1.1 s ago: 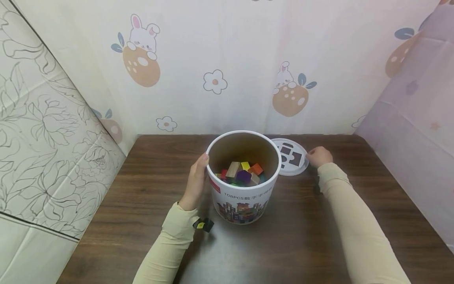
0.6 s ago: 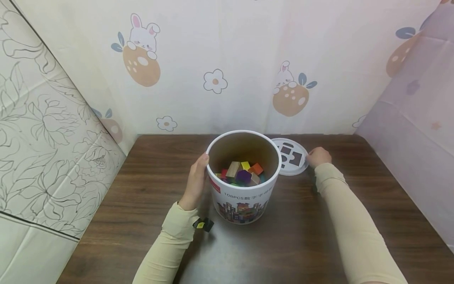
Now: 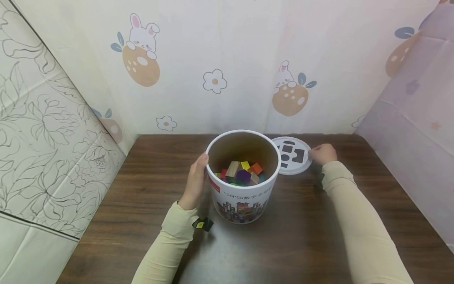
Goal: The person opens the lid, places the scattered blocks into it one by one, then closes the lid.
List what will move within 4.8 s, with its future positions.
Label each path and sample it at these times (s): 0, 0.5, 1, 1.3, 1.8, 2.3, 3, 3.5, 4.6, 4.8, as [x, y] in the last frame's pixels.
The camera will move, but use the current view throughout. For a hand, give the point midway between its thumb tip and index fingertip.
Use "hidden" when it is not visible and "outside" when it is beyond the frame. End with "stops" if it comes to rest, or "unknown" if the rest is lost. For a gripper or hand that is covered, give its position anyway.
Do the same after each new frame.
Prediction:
white shape-sorter lid: [291, 155] [291, 151] [286, 143] [283, 141] [272, 136] [257, 136] [246, 153] [244, 155] stops
right hand: [320, 154] [320, 138] [315, 126] [307, 122] [292, 126] [276, 148] [258, 185] [256, 189] [259, 177] [270, 156]

